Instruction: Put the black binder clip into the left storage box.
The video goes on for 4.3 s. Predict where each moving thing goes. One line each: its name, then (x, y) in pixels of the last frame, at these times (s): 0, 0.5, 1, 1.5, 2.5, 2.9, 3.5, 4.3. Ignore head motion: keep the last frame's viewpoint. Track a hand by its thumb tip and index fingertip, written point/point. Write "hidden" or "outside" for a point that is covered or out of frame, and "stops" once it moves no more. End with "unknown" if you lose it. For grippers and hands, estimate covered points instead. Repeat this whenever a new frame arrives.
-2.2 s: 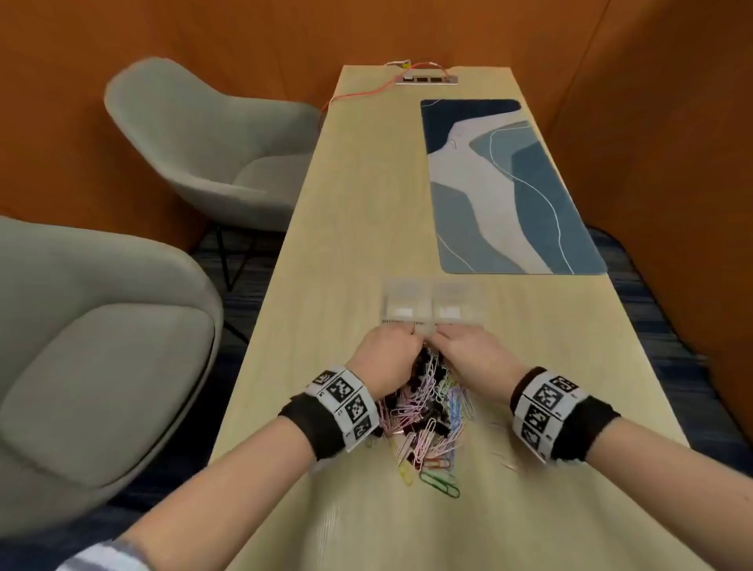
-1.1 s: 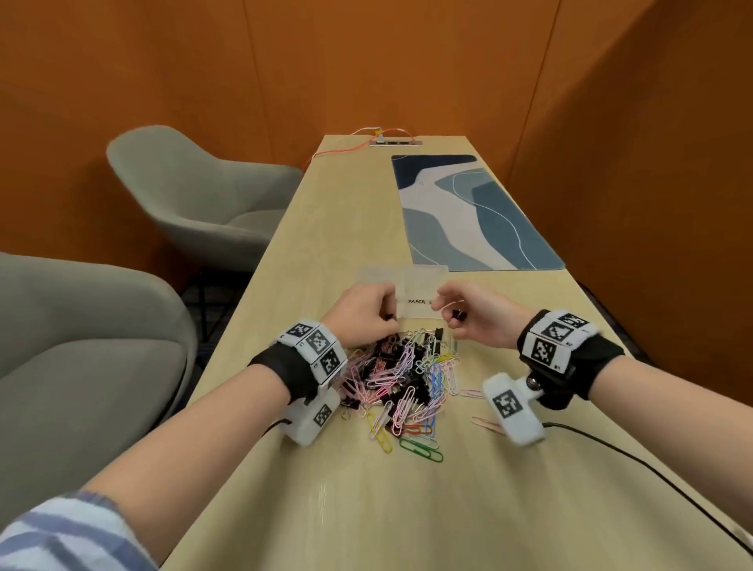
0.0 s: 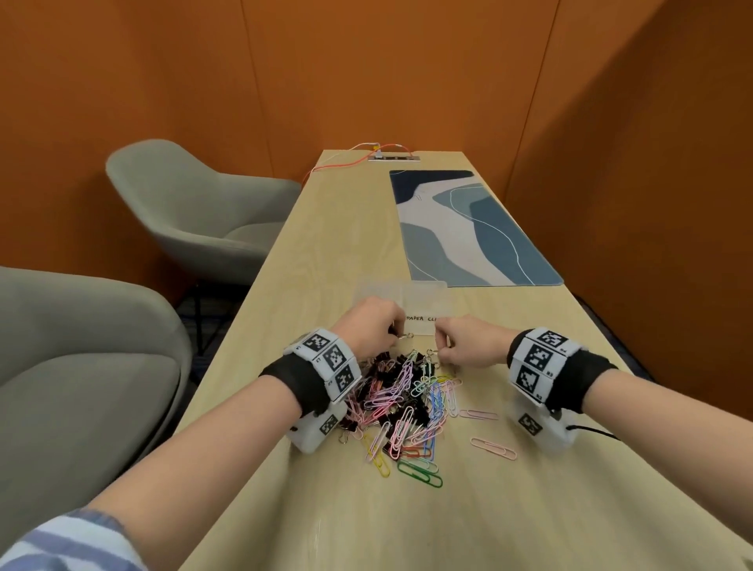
black binder clip: hidden (421, 275) (372, 304) stops
black binder clip: hidden hidden hidden hidden (392, 341) (404, 339) (391, 318) hidden
left hand: (395, 337)/(399, 335) (365, 295)/(376, 290) (372, 340)/(383, 335) (380, 345)/(387, 346) (394, 348)/(391, 336) (405, 349)/(409, 332) (391, 329)/(395, 314) (375, 336)/(375, 333)
right hand: (441, 351)/(442, 349) (403, 279)/(405, 282) (397, 284)/(389, 290) (418, 364)/(411, 355) (429, 367)/(409, 349) (457, 340)/(431, 346) (432, 388)/(421, 370) (402, 285)/(397, 290)

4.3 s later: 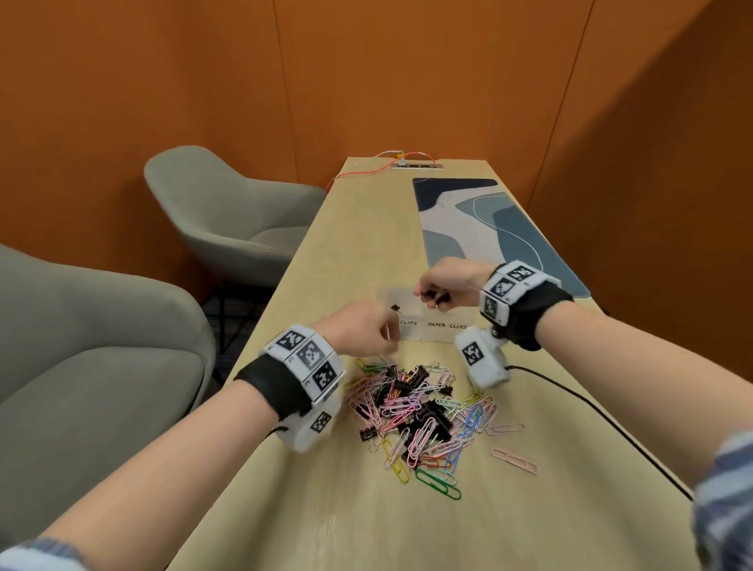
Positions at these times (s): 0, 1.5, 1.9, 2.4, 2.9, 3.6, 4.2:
black binder clip: hidden hidden (419, 380) (434, 357) (432, 290) hidden hidden
left hand: (397, 342)/(397, 339) (410, 360)/(383, 371) (406, 380)/(397, 370) (396, 320)/(385, 335) (395, 290)/(385, 305) (393, 388)/(399, 373) (391, 358)/(400, 363)
right hand: (425, 292)/(420, 297) (424, 367)/(430, 379) (417, 388)/(427, 380) (433, 366)/(433, 356) (428, 291)/(427, 295) (431, 373)/(416, 373) (469, 355)/(455, 363)

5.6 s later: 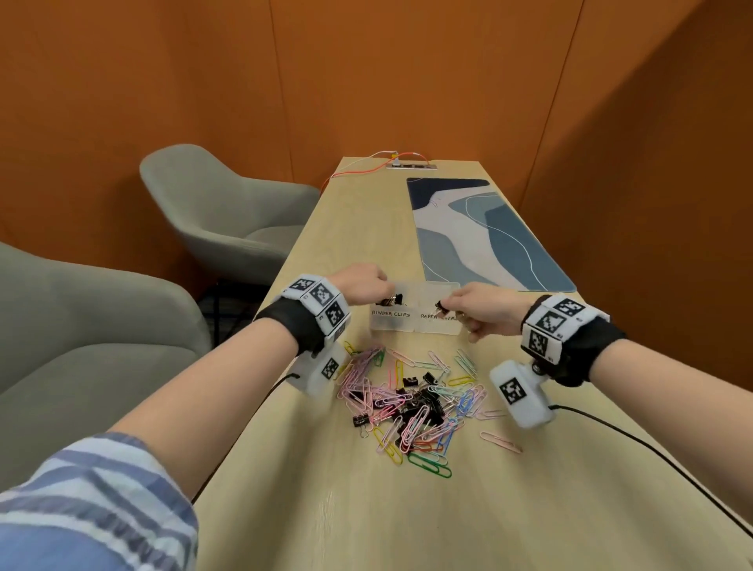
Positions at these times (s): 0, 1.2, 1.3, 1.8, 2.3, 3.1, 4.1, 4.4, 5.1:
left hand: (389, 287)/(379, 301) (368, 282)/(372, 287) (347, 299)/(353, 305) (397, 389)/(405, 377) (394, 388)/(409, 386) (400, 395)/(405, 391) (414, 376)/(415, 375) (391, 312)/(391, 308) (374, 318)/(381, 319)
right hand: (443, 305)/(441, 319) (400, 306)/(396, 309) (413, 344)/(397, 352) (431, 337)/(412, 349) (429, 363)/(424, 363) (436, 388)/(437, 381) (440, 394)/(455, 391) (432, 333)/(439, 328) (403, 286)/(392, 285)

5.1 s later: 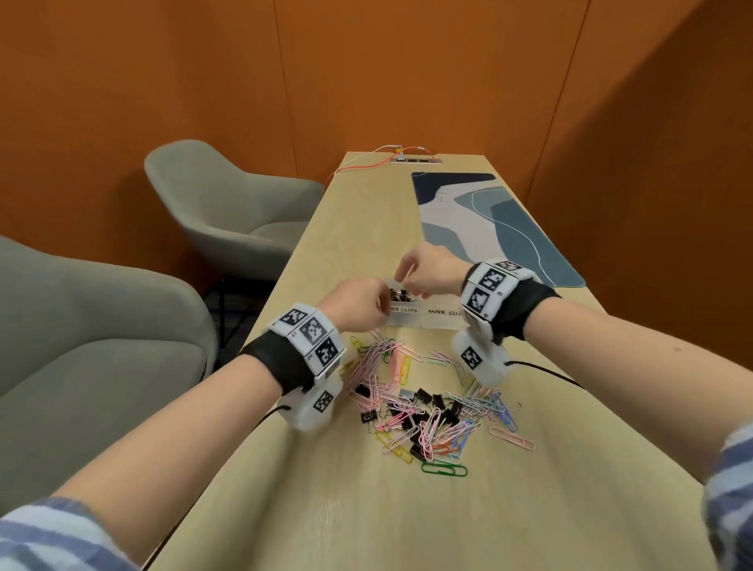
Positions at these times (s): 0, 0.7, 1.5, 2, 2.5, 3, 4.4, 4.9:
left hand: (382, 314)/(388, 315) (405, 394)/(403, 389) (383, 365)/(384, 360) (376, 396)/(368, 381) (370, 392)/(366, 379) (364, 392)/(360, 376) (392, 405)/(401, 385) (394, 380)/(395, 375)
right hand: (411, 281)/(400, 281) (432, 398)/(427, 390) (441, 401)/(427, 393) (438, 409)/(425, 396) (435, 390)/(428, 381) (440, 347)/(430, 349) (432, 398)/(419, 384) (430, 386)/(429, 379)

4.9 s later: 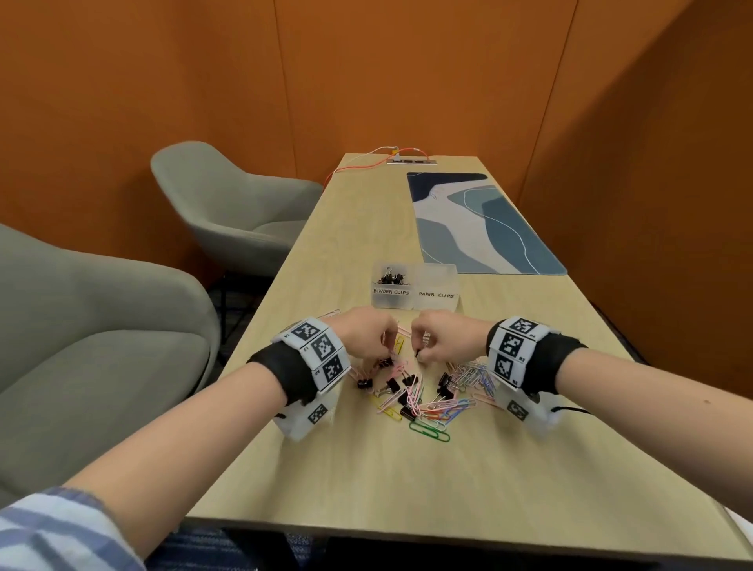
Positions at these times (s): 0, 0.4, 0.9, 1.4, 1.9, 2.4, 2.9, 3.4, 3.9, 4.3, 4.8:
black binder clip: (445, 393) (445, 393) (445, 393) (445, 393) (440, 375) (439, 367) (410, 264) hidden hidden hidden hidden
black binder clip: (365, 384) (365, 384) (365, 384) (365, 384) (365, 384) (365, 384) (365, 384) (365, 384) (361, 376) (358, 369) hidden
black binder clip: (409, 380) (409, 380) (409, 380) (409, 380) (409, 380) (409, 380) (409, 380) (409, 380) (404, 379) (401, 374) (430, 355)
left hand: (387, 352)/(388, 348) (383, 336)/(391, 340) (390, 356)/(384, 348) (406, 357)/(399, 344) (393, 388)/(401, 373) (390, 376)/(388, 362) (393, 274)/(386, 268) (382, 256)/(386, 252) (363, 400)/(368, 376) (353, 355)/(371, 372) (396, 369)/(392, 380)
right hand: (419, 356)/(419, 350) (454, 372)/(437, 371) (445, 369)/(446, 361) (441, 379)/(423, 363) (436, 387)/(434, 376) (439, 371)/(442, 360) (409, 268)/(416, 264) (401, 258)/(397, 259) (408, 384)/(396, 377) (409, 369)/(389, 373) (420, 369)/(423, 359)

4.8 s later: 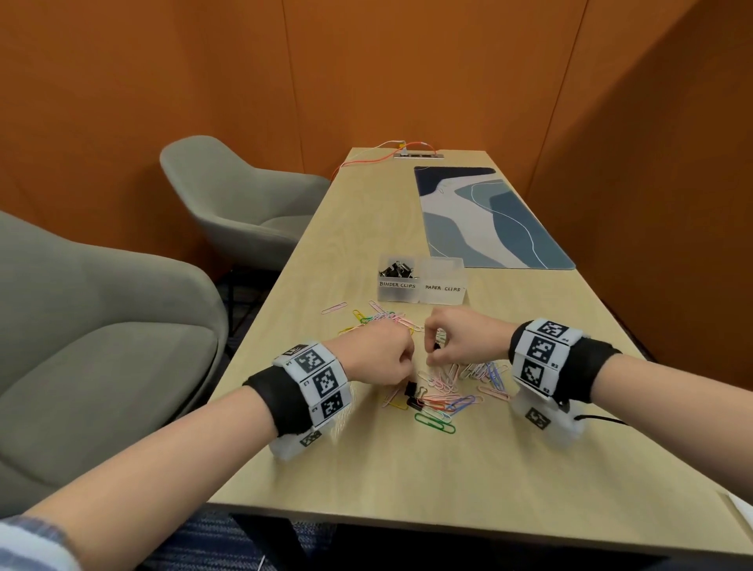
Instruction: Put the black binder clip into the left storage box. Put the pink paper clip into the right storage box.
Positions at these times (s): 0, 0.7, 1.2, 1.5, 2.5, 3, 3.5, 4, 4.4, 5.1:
black binder clip: (411, 389) (400, 358) (400, 349) hidden hidden hidden hidden hidden hidden hidden
black binder clip: (415, 404) (415, 404) (415, 404) (409, 404) (411, 258) hidden hidden hidden hidden hidden
bunch of mostly pink paper clips: hidden hidden hidden hidden (378, 324) (378, 324) (392, 338) (375, 347) (394, 338) (401, 284)
bunch of pastel paper clips: hidden hidden hidden hidden (449, 333) (449, 333) (456, 334) (454, 344) (443, 338) (468, 272)
left hand: (402, 361)/(398, 372) (410, 376)/(410, 367) (409, 372)/(409, 361) (403, 356)/(398, 345) (390, 254)/(400, 253) (332, 292)/(335, 286) (400, 320)/(403, 321) (345, 385)/(359, 330) (378, 351)/(386, 330) (413, 291)/(406, 284)
right hand: (426, 361)/(429, 352) (433, 396)/(419, 382) (419, 381)/(415, 373) (412, 400)/(402, 387) (415, 254)/(413, 253) (410, 267)/(401, 271) (489, 323)/(462, 323) (473, 393)/(456, 333) (455, 342)/(446, 335) (462, 281)/(460, 276)

